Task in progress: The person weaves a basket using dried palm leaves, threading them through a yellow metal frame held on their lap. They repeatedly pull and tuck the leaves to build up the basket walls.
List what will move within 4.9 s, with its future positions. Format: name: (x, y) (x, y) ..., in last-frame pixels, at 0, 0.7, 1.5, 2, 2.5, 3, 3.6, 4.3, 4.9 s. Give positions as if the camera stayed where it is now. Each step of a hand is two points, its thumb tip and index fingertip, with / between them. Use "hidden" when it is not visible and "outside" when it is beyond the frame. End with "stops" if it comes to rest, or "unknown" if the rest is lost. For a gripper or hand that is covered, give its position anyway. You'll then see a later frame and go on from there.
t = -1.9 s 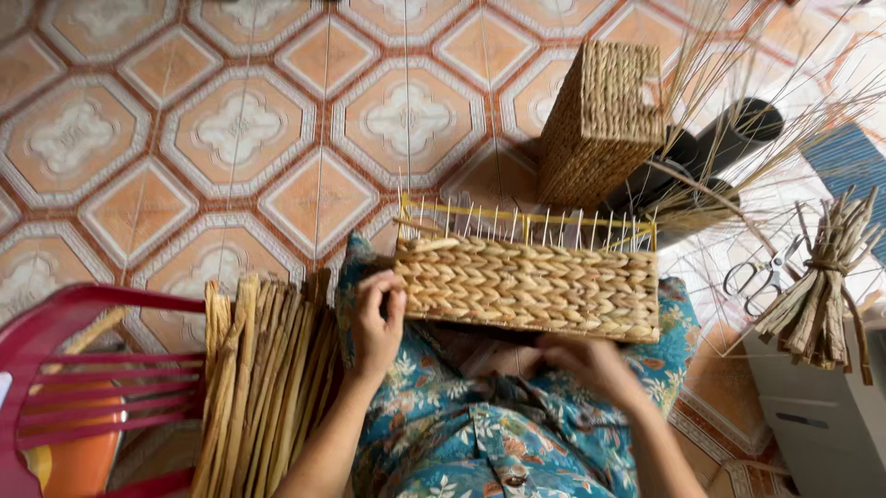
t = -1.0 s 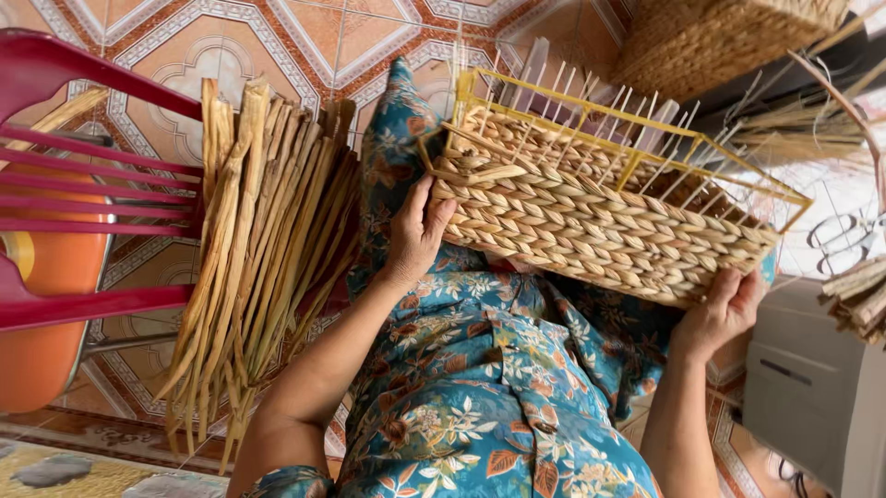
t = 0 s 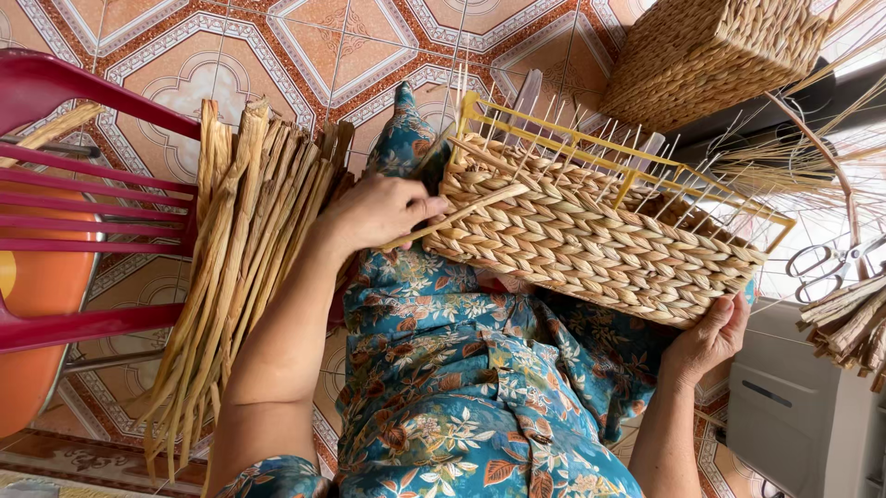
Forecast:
woven basket with yellow metal frame: (604, 221) (613, 228) (601, 224) (609, 218) (604, 214) (610, 211) (633, 218) stops
wide dried palm leaf strand: hidden hidden hidden hidden hidden (236, 110) (377, 208) (369, 235) (368, 231)
narrow dried palm leaf weaving strand: (443, 221) (391, 259) (360, 263) (385, 254) (406, 249) (401, 247) (355, 254) (352, 253) (338, 258)
left hand: (443, 203)/(422, 218) (458, 195)/(465, 163) (466, 172)/(449, 127) (463, 170)/(459, 173) (336, 181)/(315, 176) (246, 103)/(257, 95) (523, 187)/(527, 173) (520, 195)/(514, 186) (519, 186)/(515, 174)
right hand: (731, 303)/(731, 285) (729, 304)/(733, 286) (528, 164)/(535, 150) (527, 168)/(531, 172) (527, 167)/(535, 172) (533, 170)/(537, 173) (543, 183)/(548, 180) (524, 214)/(534, 201) (543, 177)/(543, 163)

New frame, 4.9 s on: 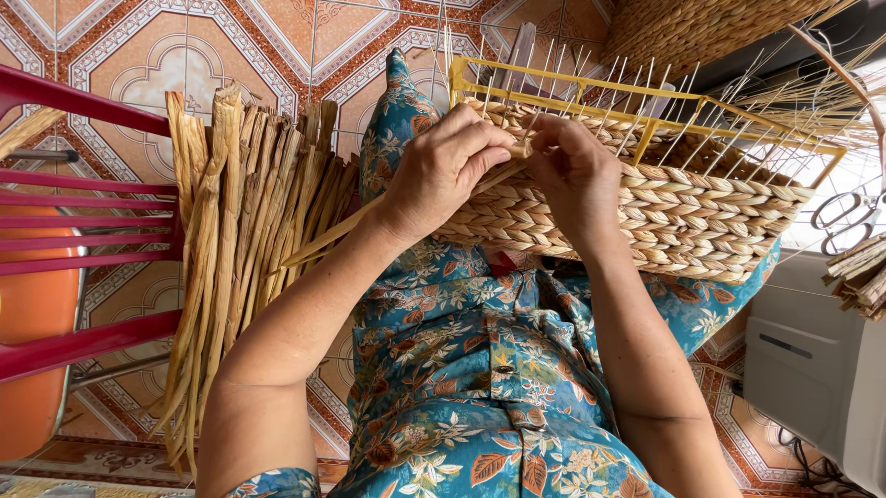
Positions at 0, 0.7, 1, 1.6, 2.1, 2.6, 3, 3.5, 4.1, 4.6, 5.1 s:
wide dried palm leaf strand: (353, 221) (359, 219) (356, 217) (406, 187) (327, 242) (406, 200) (318, 242) (252, 203) (372, 23) (275, 73) (262, 162)
narrow dried palm leaf weaving strand: (325, 252) (318, 259) (320, 254) (465, 138) (495, 41) (462, 149) (371, 152) hidden hidden hidden hidden
left hand: (510, 158)/(505, 145) (516, 156)/(508, 146) (506, 169)/(507, 135) (465, 133)/(455, 116) (498, 124)/(492, 133) (441, 160)/(418, 160) (455, 150)/(464, 133) (477, 130)/(455, 123) (485, 128)/(490, 130) (476, 159)/(476, 124) (448, 138)/(430, 125)
right hand: (536, 145)/(535, 129) (526, 178)/(536, 177) (530, 128)/(534, 134) (500, 146)/(502, 132) (517, 126)/(524, 125) (506, 125)/(508, 125) (521, 115)/(521, 110) (487, 135)/(493, 126) (505, 129)/(510, 126) (490, 131)/(478, 125) (482, 122)/(490, 123)

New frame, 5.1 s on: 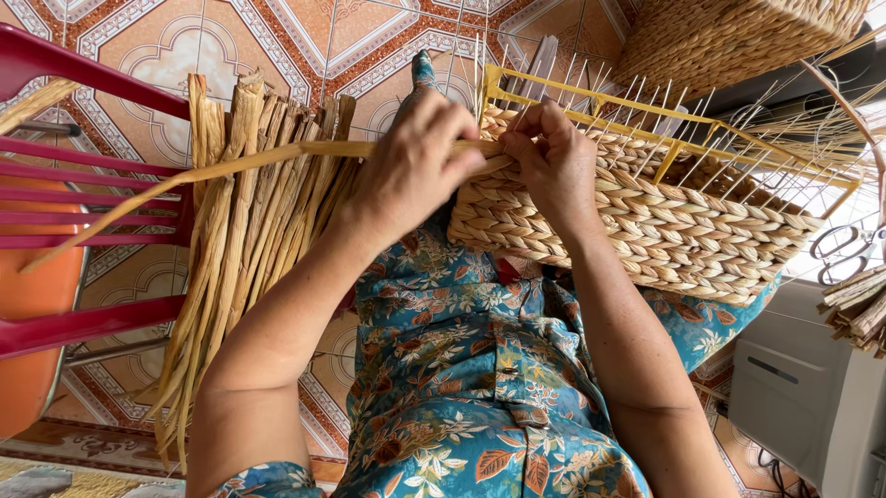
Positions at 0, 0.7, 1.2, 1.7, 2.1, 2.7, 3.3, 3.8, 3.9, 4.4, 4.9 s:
woven basket with yellow metal frame: (642, 196) (640, 196) (635, 194) (626, 196) (623, 189) (622, 189) (624, 187) (625, 189) stops
wide dried palm leaf strand: (284, 152) (245, 178) (296, 255) (384, 249) (384, 249) (384, 249) (374, 217) (386, 213) (387, 212) (302, 257) (284, 158)
thin dried palm leaf strand: hidden hidden hidden hidden hidden hidden (274, 173) (305, 211) (305, 208) (341, 154) (364, 161)
narrow dried palm leaf weaving strand: hidden (458, 107) (492, 47) (465, 105) (395, 114) (388, 112) (461, 133) (362, 115) (360, 116) (389, 116) (339, 103)
left hand: (473, 143)/(458, 130) (460, 143)/(439, 130) (471, 124)/(489, 112) (424, 129)/(425, 122) (288, 54)/(311, 50) (306, 137)/(308, 143) (437, 113)/(437, 116) (469, 141)/(471, 134) (470, 145)/(473, 136) (473, 182)/(449, 139) (464, 149)/(463, 138)
right hand: (507, 131)/(516, 133) (486, 136)/(490, 128) (493, 143)/(482, 122) (530, 159)/(520, 135) (550, 172)/(540, 167) (539, 176)/(528, 177) (487, 134)/(489, 123) (497, 133)/(502, 117) (500, 135)/(502, 117) (501, 146)/(496, 127) (501, 146)/(496, 132)

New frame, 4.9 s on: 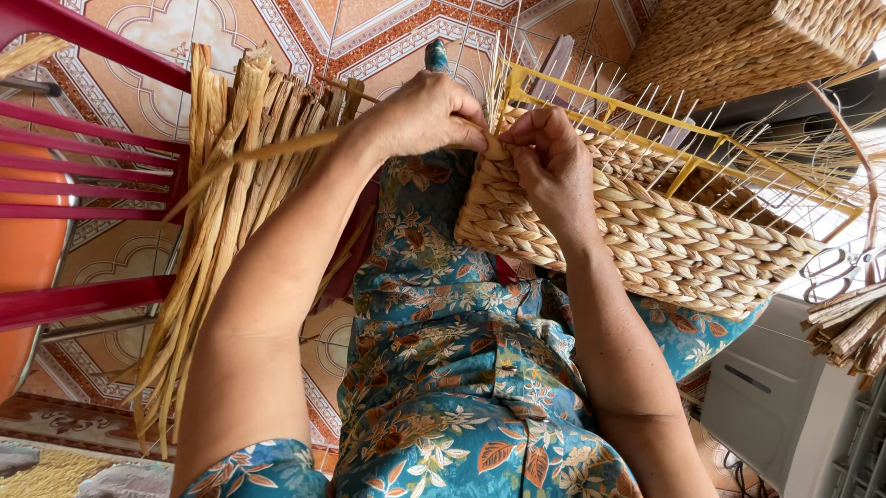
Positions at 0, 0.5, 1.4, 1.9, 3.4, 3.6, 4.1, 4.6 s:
woven basket with yellow metal frame: (648, 201) (672, 219) (665, 248) (667, 251) (660, 250) (655, 243) (657, 249) (654, 236)
wide dried palm leaf strand: (298, 144) (327, 150) (570, 339) (470, 298) (524, 280) (528, 270) (581, 280) (580, 251)
thin dried palm leaf strand: (382, 154) (410, 165) (549, 380) hidden hidden hidden (573, 387) (568, 370)
left hand: (482, 149)/(481, 138) (464, 107)/(471, 97) (585, 308)/(554, 205) (622, 330)/(623, 306) (710, 366)/(710, 354) (728, 354)/(721, 347) (677, 377)/(691, 358) (655, 341)/(673, 316)
right hand: (520, 149)/(517, 135) (513, 140)/(523, 141) (756, 336)/(765, 335) (739, 360)/(769, 342) (742, 333)/(740, 324) (738, 331)/(738, 323) (723, 363)/(757, 334) (748, 331)/(768, 323)

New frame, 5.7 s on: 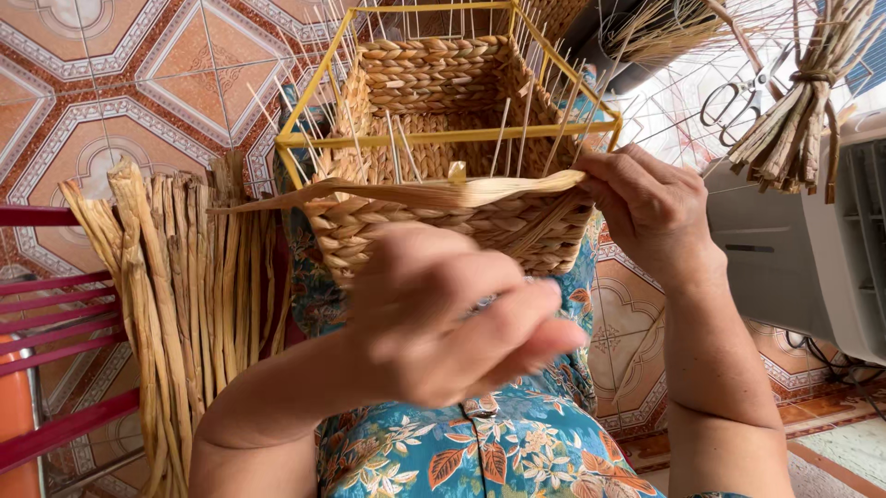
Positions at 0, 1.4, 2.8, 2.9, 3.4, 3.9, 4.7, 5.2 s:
wide dried palm leaf strand: (408, 194) (389, 237) (442, 312) (412, 263) (494, 198) (320, 270) (390, 255) (361, 269)
thin dried palm leaf strand: (543, 228) hidden (364, 313) (371, 314) (481, 257) hidden hidden hidden
left hand: (571, 320)/(540, 275) (511, 212)/(508, 205) (531, 262)/(545, 240) (554, 297)/(566, 268) (465, 209)/(465, 188) (457, 228)/(481, 195) (513, 204)/(506, 162) (515, 249)/(515, 217)
right hand: (579, 179)/(582, 160) (592, 158)/(606, 148) (555, 178)/(552, 169) (553, 177)/(550, 163) (555, 171)/(567, 173) (537, 225)/(541, 178) (548, 183)/(545, 174) (524, 179)/(519, 171)

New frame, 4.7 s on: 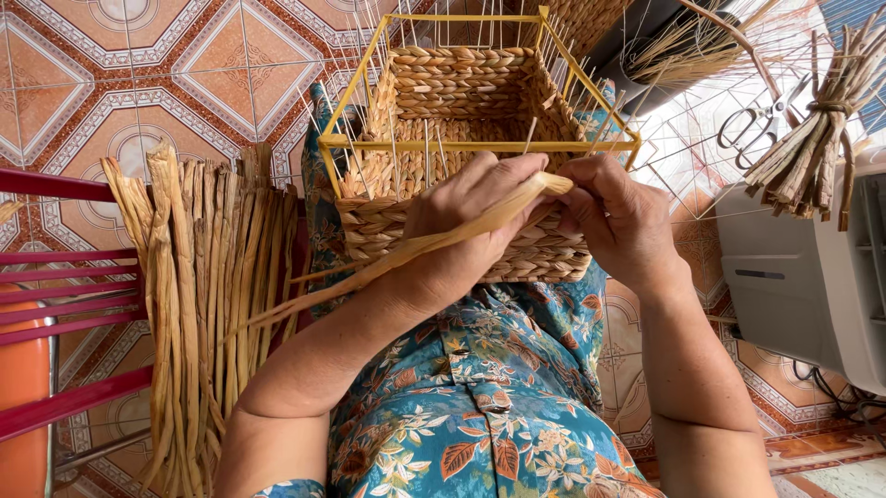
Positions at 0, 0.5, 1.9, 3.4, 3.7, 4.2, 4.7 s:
wide dried palm leaf strand: (415, 246) (390, 255) (351, 196) (304, 262) (312, 193) (320, 200) (292, 213)
left hand: (538, 204)/(535, 162) (539, 245)/(543, 211) (523, 281)/(489, 249) (451, 225)/(468, 201) (485, 272)/(444, 243) (481, 220)/(470, 218) (461, 219)/(466, 212)
right hand: (571, 187)/(569, 179) (550, 181)/(546, 172) (533, 195)/(540, 182) (521, 215)/(526, 198) (498, 194)/(500, 179) (505, 190)/(505, 176) (527, 207)/(495, 187)

